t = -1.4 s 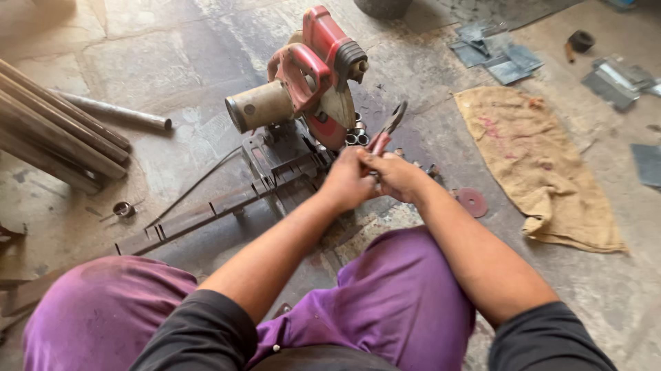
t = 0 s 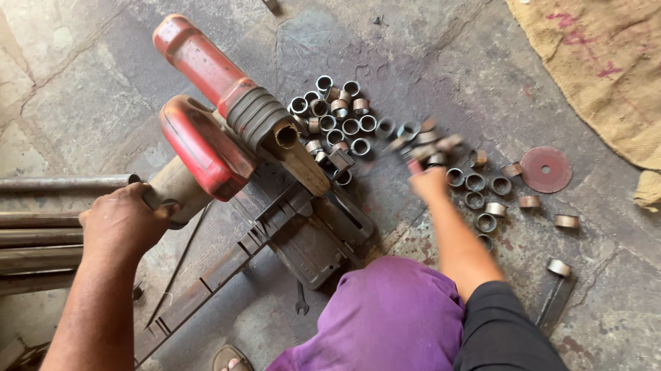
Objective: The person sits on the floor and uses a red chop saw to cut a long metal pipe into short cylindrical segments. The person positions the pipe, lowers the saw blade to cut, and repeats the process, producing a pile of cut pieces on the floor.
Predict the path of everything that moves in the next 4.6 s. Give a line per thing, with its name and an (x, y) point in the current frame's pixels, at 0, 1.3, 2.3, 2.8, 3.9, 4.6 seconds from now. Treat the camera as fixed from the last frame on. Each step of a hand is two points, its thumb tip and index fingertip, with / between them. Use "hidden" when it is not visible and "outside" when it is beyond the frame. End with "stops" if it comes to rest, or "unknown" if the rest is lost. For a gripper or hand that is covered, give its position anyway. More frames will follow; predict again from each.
red-handled pliers: (411, 162) (421, 206) (312, 241) (315, 242) (314, 255) (314, 255)
left hand: (178, 210)/(151, 200) (166, 209)/(139, 201) (90, 217)/(56, 205) (161, 219)/(155, 199) (48, 191)/(83, 143) outside
right hand: (412, 177)/(419, 180) (422, 215)/(429, 207) (352, 230)/(347, 218) (323, 262)/(331, 228) outside (202, 226)/(199, 198)

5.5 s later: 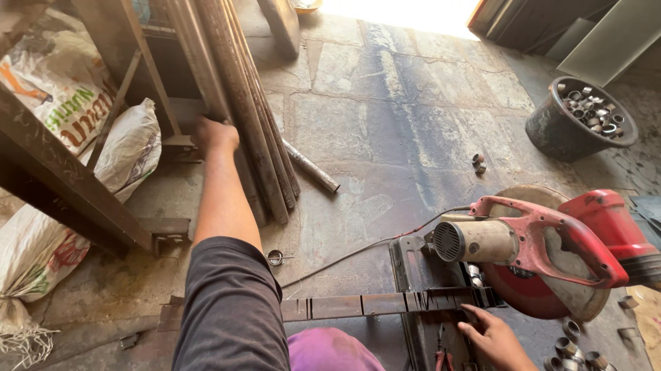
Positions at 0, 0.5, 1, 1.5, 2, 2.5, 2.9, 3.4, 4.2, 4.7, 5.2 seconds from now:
long shiny metal pipe: (205, 77) (207, 77) (240, 98) (363, 195) (319, 276) (314, 298) (317, 301) (322, 298) (320, 304) stops
left hand: (228, 123)/(210, 119) (238, 121)/(210, 114) (272, 156)/(241, 136) (314, 217)/(322, 194) (299, 288)/(307, 279) (311, 310)/(311, 304) (325, 317)/(327, 297) (334, 294)/(343, 278) (332, 303)/(336, 294) (351, 300)/(344, 285) (354, 305)/(344, 288)
right hand: (460, 324)/(463, 306) (482, 337)/(485, 317) (469, 335)/(470, 313) (619, 284)/(618, 277) outside (646, 285)/(646, 275) (626, 285)/(625, 274) (612, 283)/(613, 274) (531, 224)/(544, 209) (533, 233)/(533, 200) (527, 234)/(528, 228)

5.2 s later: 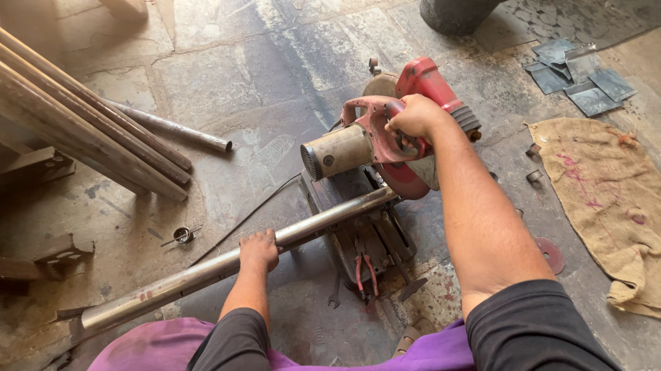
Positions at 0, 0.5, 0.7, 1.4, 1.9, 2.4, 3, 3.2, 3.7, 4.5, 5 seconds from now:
red chop saw: (388, 132) (391, 135) (393, 139) (395, 141) stops
left hand: (282, 247)/(269, 235) (283, 247)/(270, 236) (282, 247)/(270, 236) (281, 247)/(269, 235) (277, 247)/(274, 232) (278, 244)/(276, 229) stops
right hand: (389, 128)/(392, 122) (393, 134)/(396, 133) (393, 138)/(396, 137) (390, 142)/(393, 139) (389, 143)/(392, 140) (388, 143)/(392, 139) (389, 144)/(395, 136) (389, 143)/(394, 137) (391, 144)/(396, 140) stops

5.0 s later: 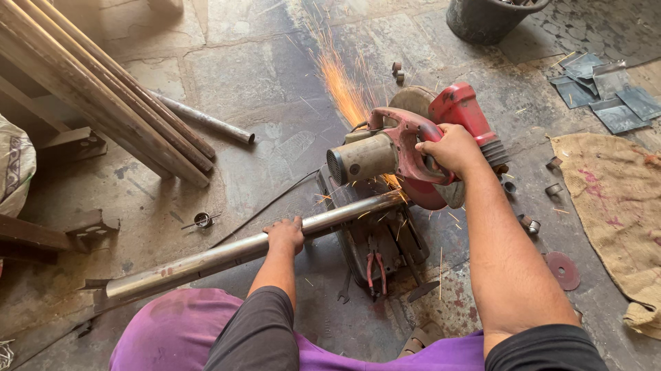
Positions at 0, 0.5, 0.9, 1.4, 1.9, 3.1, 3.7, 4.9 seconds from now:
red chop saw: (415, 146) (417, 148) (417, 149) (417, 151) (418, 153) (418, 158) (419, 160) (419, 164)
right hand: (418, 149)/(425, 145) (420, 151)/(427, 148) (421, 154)/(429, 148) (420, 156)/(428, 150) (422, 160)/(429, 153) (424, 170)/(431, 160) (424, 173)/(432, 163) (425, 181)/(432, 168)

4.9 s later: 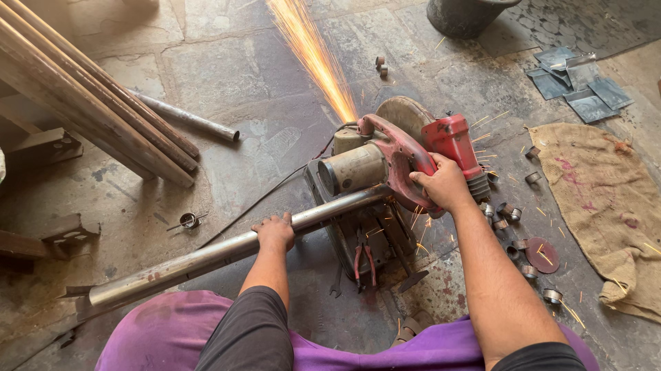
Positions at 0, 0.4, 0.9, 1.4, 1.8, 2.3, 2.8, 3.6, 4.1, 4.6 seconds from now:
long shiny metal pipe: (244, 243) (244, 244) (245, 244) (245, 244) (245, 244) (246, 243) (247, 245) (255, 238) (252, 241) (258, 244)
red chop saw: (405, 160) (405, 161) (406, 161) (407, 162) (407, 162) (409, 165) (402, 134) (403, 126) stops
right hand: (411, 176)/(418, 163) (412, 177)/(417, 165) (413, 179)/(417, 164) (413, 180)/(418, 165) (414, 180)/(419, 165) (416, 186)/(419, 169) (407, 130)/(408, 127) (402, 121)/(407, 117) stops

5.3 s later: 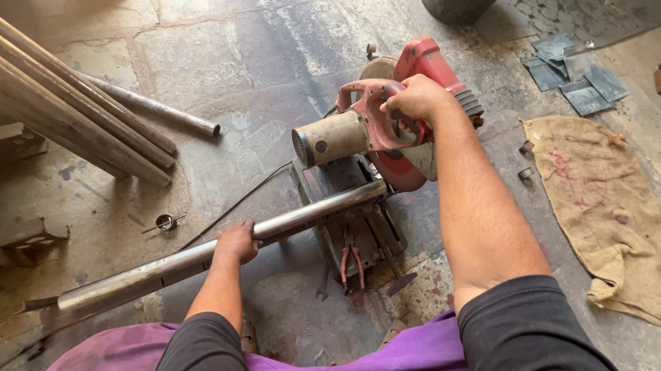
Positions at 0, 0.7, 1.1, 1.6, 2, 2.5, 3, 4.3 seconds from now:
red chop saw: (385, 117) (384, 114) (382, 117) (381, 125) (382, 128) stops
left hand: (260, 243)/(251, 224) (267, 241)/(259, 222) (283, 231)/(279, 210) stops
right hand: (385, 111)/(390, 106) (384, 109)/(390, 104) (383, 113)/(386, 111) (384, 126)/(387, 128) (385, 130)/(388, 131) (385, 131)/(388, 130) (385, 131)/(388, 130) (387, 135)/(393, 133)

